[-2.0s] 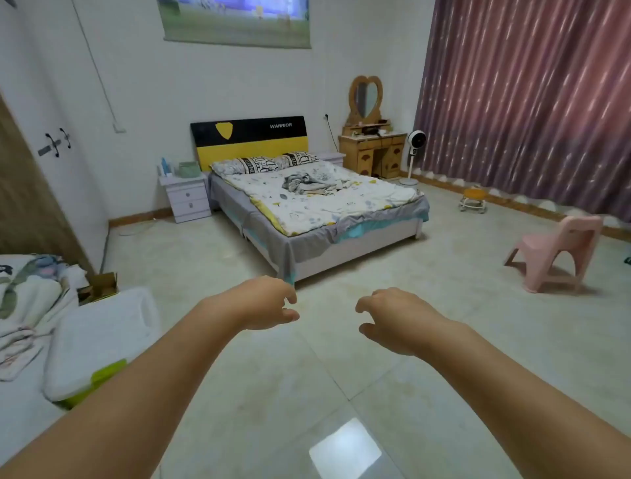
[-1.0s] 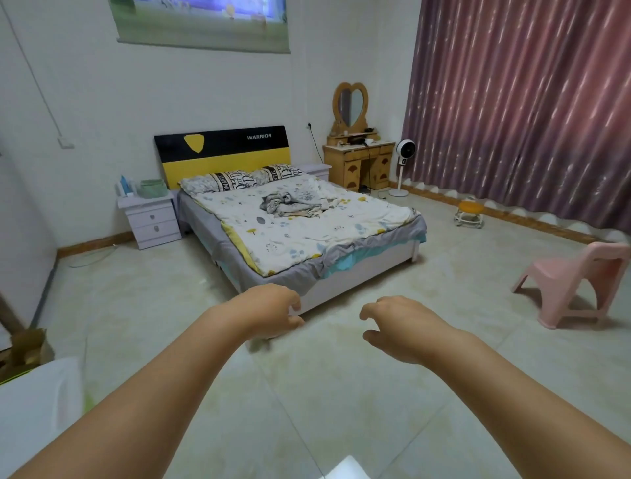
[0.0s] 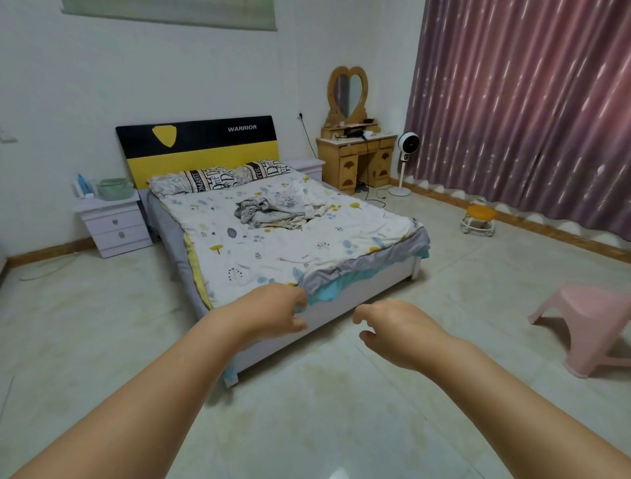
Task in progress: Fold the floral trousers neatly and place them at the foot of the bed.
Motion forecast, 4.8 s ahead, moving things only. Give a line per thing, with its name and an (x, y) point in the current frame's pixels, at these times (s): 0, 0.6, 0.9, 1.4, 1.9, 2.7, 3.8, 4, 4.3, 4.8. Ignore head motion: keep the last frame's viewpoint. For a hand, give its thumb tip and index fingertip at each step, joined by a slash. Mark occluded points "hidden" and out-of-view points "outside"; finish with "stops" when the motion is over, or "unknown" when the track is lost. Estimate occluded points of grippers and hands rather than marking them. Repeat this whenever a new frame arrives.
grey floral trousers: (264, 213) (264, 213) (264, 213) (264, 213) (264, 213) (264, 213) (264, 213) (264, 213) (264, 213) (277, 218)
left hand: (308, 317)/(306, 300) (309, 245)/(306, 241) (332, 224)/(327, 223) (359, 198)/(354, 200) (350, 183)/(345, 185) (354, 171)/(349, 173) (320, 176)/(317, 179) (312, 180)/(309, 183) (301, 186)/(299, 189) (279, 198)/(274, 198)
right hand: (363, 323)/(359, 318) (349, 239)/(344, 235) (365, 214)/(361, 215) (383, 195)/(375, 197) (371, 176)/(366, 177) (369, 162)/(365, 164) (333, 169)/(330, 172) (325, 174)/(322, 177) (317, 180)/(314, 183) (296, 191)/(292, 189)

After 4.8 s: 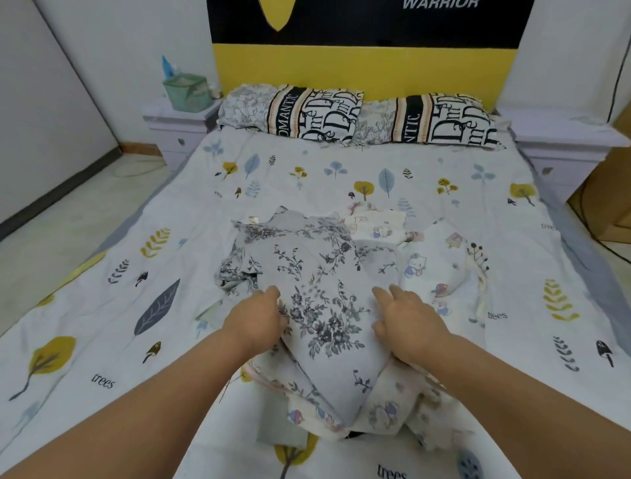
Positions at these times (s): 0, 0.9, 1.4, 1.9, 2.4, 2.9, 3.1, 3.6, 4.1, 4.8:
grey floral trousers: (320, 306) (317, 315) (320, 336) (317, 381) (325, 391) (326, 404) (332, 405) (351, 410) (401, 434) (436, 452)
left hand: (282, 311)/(275, 294) (271, 295)/(282, 280) (317, 354)/(311, 323) (309, 428)/(294, 420) (228, 386)/(232, 354) (224, 423)/(217, 368) (202, 424)/(200, 411) (186, 363)/(184, 314) (260, 476)/(263, 372) (258, 315)/(243, 333)
right hand: (373, 313)/(373, 283) (352, 299)/(340, 298) (366, 406)/(360, 411) outside (338, 288)/(328, 262) (325, 297)/(331, 293) (339, 284)/(352, 285) (445, 283)/(470, 260) outside unknown

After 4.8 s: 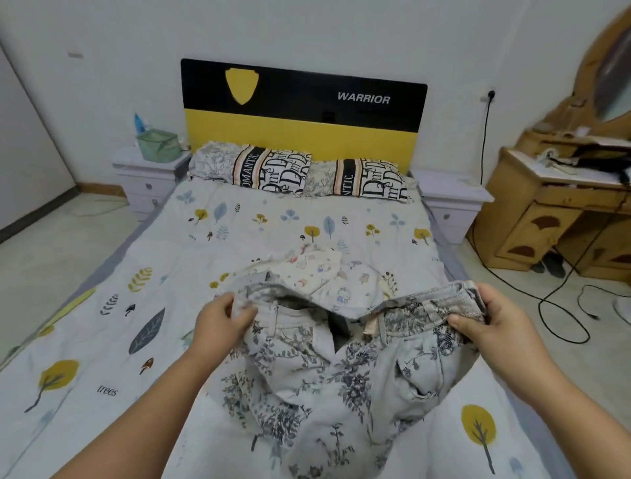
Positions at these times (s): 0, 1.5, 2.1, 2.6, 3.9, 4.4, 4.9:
grey floral trousers: (345, 385) hidden hidden outside outside outside outside

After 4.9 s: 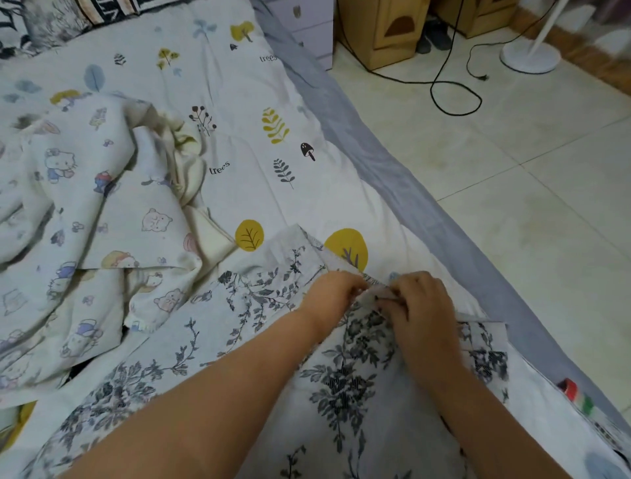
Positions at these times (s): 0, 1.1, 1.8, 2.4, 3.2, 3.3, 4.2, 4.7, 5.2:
grey floral trousers: (335, 395) (317, 386) (317, 386) (273, 429) (182, 454) (179, 451) outside outside (91, 467)
left hand: (358, 288)/(369, 286) (300, 287)/(290, 248) (155, 416)/(175, 391) outside outside outside outside outside outside
right hand: (382, 293)/(389, 298) (305, 295)/(311, 253) (251, 376)/(243, 363) outside outside outside outside outside outside

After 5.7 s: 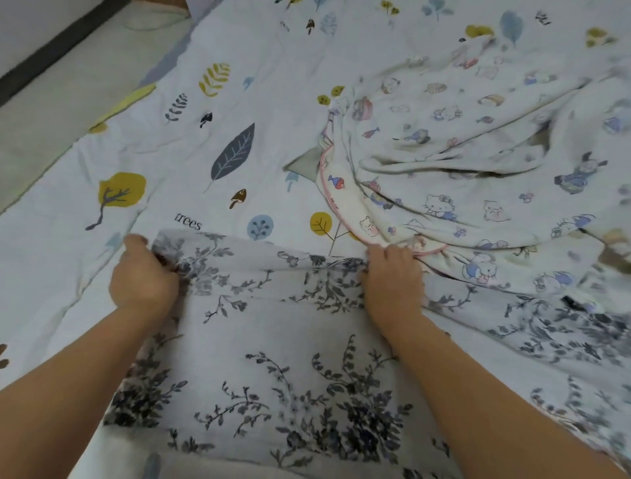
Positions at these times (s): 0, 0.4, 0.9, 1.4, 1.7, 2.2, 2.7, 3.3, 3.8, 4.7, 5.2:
grey floral trousers: (414, 370) (450, 379) (516, 405) (516, 405) (516, 405) (516, 405) (516, 405) (490, 407) (498, 432) outside outside
left hand: (155, 269)/(140, 249) (251, 245)/(248, 242) (390, 352)/(379, 305) (344, 418)/(320, 370) (310, 458)/(280, 438) (284, 444)/(262, 428) (193, 358)/(155, 343) (90, 379)/(72, 395) (257, 429)/(238, 362) outside outside
right hand: (365, 267)/(373, 251) (494, 311)/(494, 288) (424, 376)/(456, 333) outside/(458, 425) outside outside outside/(472, 416) (442, 471)/(446, 442) outside/(431, 433) outside outside

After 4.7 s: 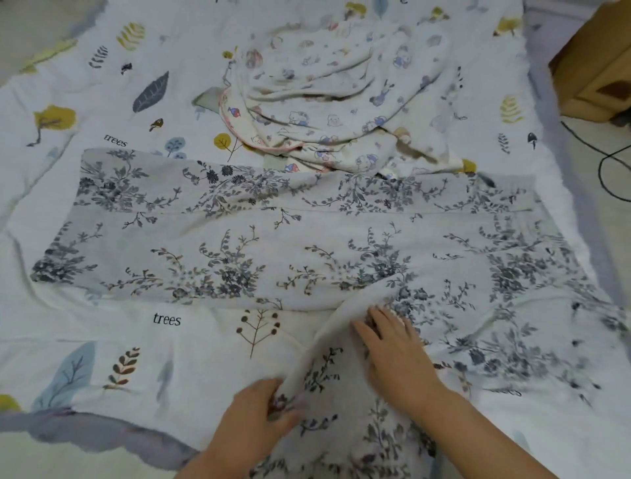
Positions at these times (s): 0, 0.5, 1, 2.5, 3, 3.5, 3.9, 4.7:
grey floral trousers: (360, 272) (361, 285) (345, 281) (290, 276) (312, 274) (304, 281) (304, 281) (333, 310)
left hand: (307, 401)/(301, 391) (277, 423)/(285, 390) (209, 424)/(216, 403) outside (16, 331)/(13, 333) (147, 318)/(148, 293) (349, 428)/(348, 393) (379, 445)/(370, 442)
right hand: (367, 346)/(351, 311) (366, 285)/(363, 297) (389, 247)/(389, 255) (372, 252)/(380, 263) (347, 284)/(364, 247) (351, 335)/(362, 299) (480, 372)/(475, 330) (506, 440)/(503, 434)

